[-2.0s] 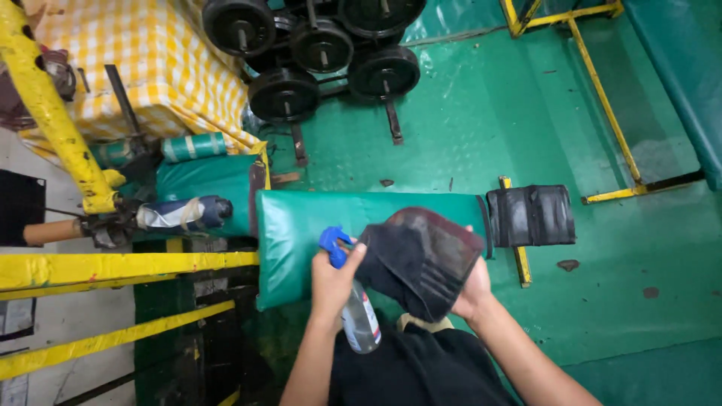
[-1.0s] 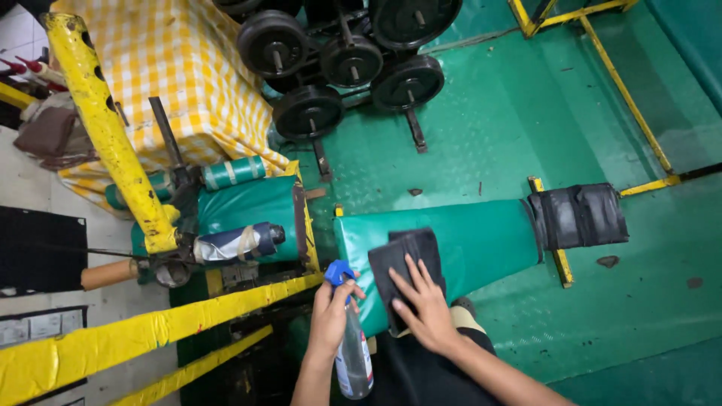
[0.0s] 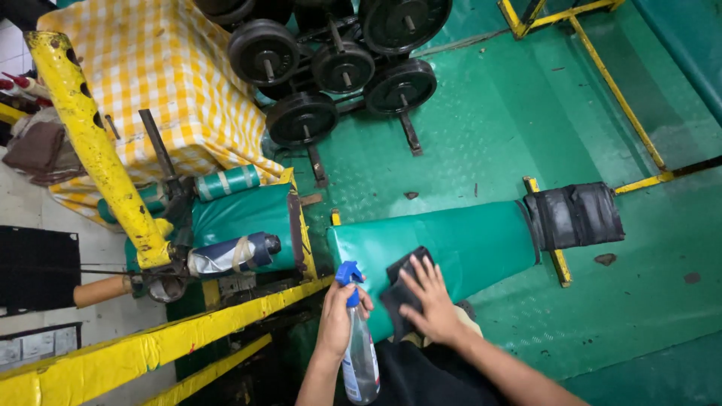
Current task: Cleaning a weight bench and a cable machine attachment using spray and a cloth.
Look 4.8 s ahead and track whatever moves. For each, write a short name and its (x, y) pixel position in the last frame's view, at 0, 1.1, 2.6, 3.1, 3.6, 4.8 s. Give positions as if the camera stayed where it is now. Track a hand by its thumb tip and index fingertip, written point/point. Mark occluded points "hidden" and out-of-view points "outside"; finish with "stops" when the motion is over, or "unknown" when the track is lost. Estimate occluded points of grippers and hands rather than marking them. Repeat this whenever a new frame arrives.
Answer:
clear spray bottle with blue trigger: (357, 338) (359, 336) (409, 304) (446, 288) (498, 270) (509, 256)
dark cleaning cloth: (407, 289) (381, 256) (481, 280) (582, 272) (622, 255) (519, 204)
left hand: (349, 285)/(364, 280) (361, 289)/(373, 276) (432, 253)/(433, 250) (471, 236)/(467, 238) (506, 220)/(499, 235) (513, 228)/(506, 228)
right hand: (399, 309)/(402, 270) (370, 274)/(357, 243) (491, 269)/(485, 270) (623, 253)/(593, 230) (650, 234)/(614, 222) (505, 211)/(507, 189)

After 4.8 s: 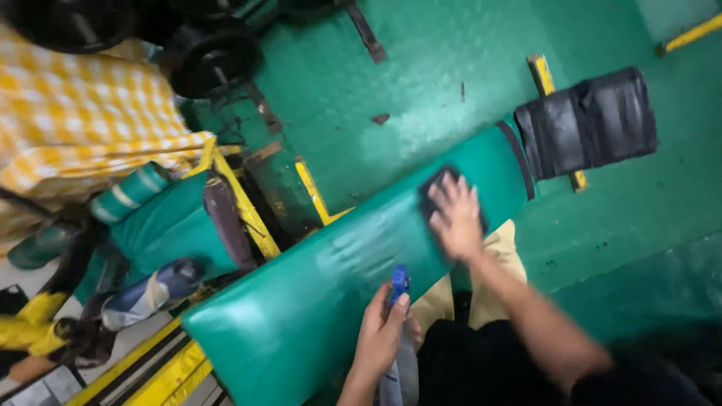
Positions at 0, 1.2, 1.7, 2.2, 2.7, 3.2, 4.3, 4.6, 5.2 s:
clear spray bottle with blue trigger: (399, 344) (417, 342) outside outside outside outside outside outside (371, 357)
dark cleaning cloth: (449, 209) (406, 261) (367, 300) (320, 297) (323, 293) (248, 340) (305, 349) (316, 316) (386, 273)
left hand: (407, 298)/(407, 284) (415, 300)/(419, 286) (331, 361)/(344, 342) (277, 388)/(291, 361) (285, 396)/(299, 368) outside/(265, 398) outside outside/(309, 384) (366, 317)/(371, 302)
right hand: (432, 221)/(432, 190) (403, 300)/(380, 279) (353, 323)/(342, 291) (313, 330)/(294, 305) (308, 304)/(295, 273) (260, 350)/(231, 320) (320, 353)/(288, 337) (327, 326)/(314, 298) (386, 289)/(390, 260)

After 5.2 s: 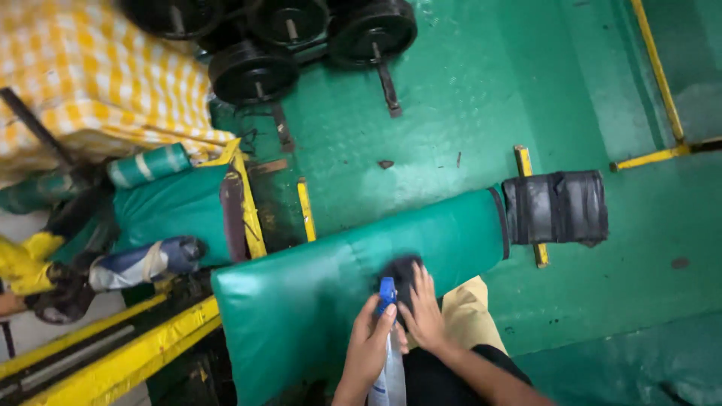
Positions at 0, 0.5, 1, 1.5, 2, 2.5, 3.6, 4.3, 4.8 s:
clear spray bottle with blue trigger: (389, 350) (410, 330) (452, 303) (475, 294) (481, 303) (470, 312) (541, 327) (589, 281) (600, 246)
dark cleaning cloth: (404, 282) (428, 253) (453, 231) (476, 217) (470, 231) (507, 225) (549, 287) (660, 283) (630, 236)
left hand: (394, 308)/(397, 299) (426, 284)/(424, 278) (465, 261)/(459, 258) (486, 255)/(478, 254) (494, 264)/(486, 261) (486, 271)/(478, 268) (543, 276)/(534, 275) (606, 243)/(589, 241) (596, 205)/(592, 216)
right hand: (401, 297)/(411, 270) (430, 270)/(444, 243) (458, 243)/(469, 220) (473, 224)/(486, 204) (468, 236)/(479, 218) (501, 231)/(511, 224) (578, 285)/(550, 283) (694, 282)/(661, 269) (617, 247)/(626, 236)

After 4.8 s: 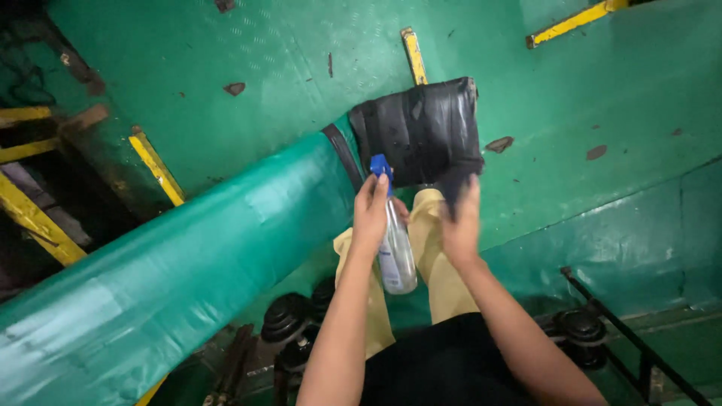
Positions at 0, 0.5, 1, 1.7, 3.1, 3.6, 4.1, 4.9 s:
clear spray bottle with blue trigger: (391, 231) (345, 224) (361, 226) (353, 232) (351, 252) (342, 252) (302, 269) (342, 249)
dark cleaning cloth: (457, 186) (374, 98) (447, 113) (422, 64) (400, 74) (359, 162) (334, 127) (405, 108)
left hand: (384, 176)/(391, 184) (332, 175)/(343, 174) (356, 176)/(362, 175) (344, 185)/(350, 183) (342, 208)/(350, 207) (330, 207)/(341, 208) (286, 226)/(297, 224) (332, 208)/(339, 203)
right hand: (441, 205)/(454, 185) (375, 110)/(381, 67) (436, 122)/(442, 84) (421, 80)/(433, 52) (412, 98)/(413, 65) (380, 174)/(365, 147) (340, 142)/(324, 112) (390, 127)/(389, 90)

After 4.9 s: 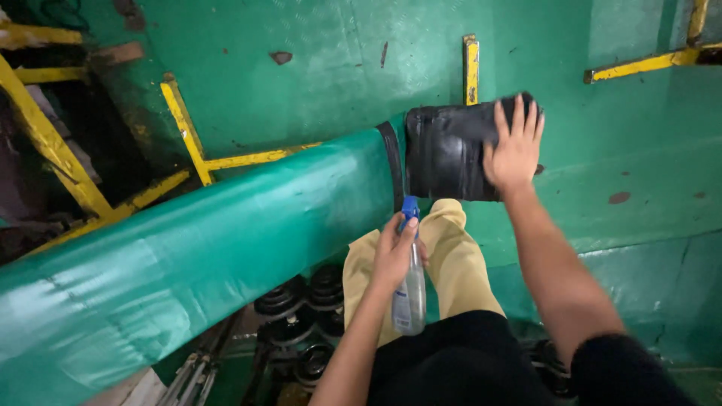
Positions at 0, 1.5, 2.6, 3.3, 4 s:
clear spray bottle with blue trigger: (410, 271) outside outside outside outside
dark cleaning cloth: (510, 126) (346, 298) (203, 244) (31, 241) outside
left hand: (412, 223)/(411, 216) outside outside outside outside
right hand: (483, 142)/(497, 102) (339, 323)/(357, 311) (183, 254)/(215, 240) (41, 275)/(62, 253) outside

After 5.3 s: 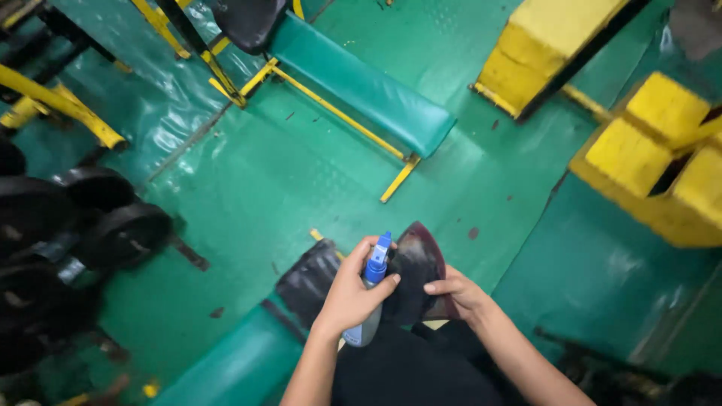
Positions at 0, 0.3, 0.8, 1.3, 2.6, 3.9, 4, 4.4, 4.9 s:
clear spray bottle with blue trigger: (368, 295) (437, 223) (451, 109) (482, 25) outside outside outside outside outside
dark cleaning cloth: (415, 273) (481, 214) (484, 106) (508, 25) outside outside outside outside outside
left hand: (397, 280)/(391, 249) (457, 210)/(454, 179) (463, 101)/(461, 72) (502, 20)/(487, 0) outside outside outside outside outside
right hand: (428, 286)/(408, 258) (500, 227)/(469, 212) (493, 123)/(466, 111) (502, 48)/(491, 34) outside outside outside outside outside

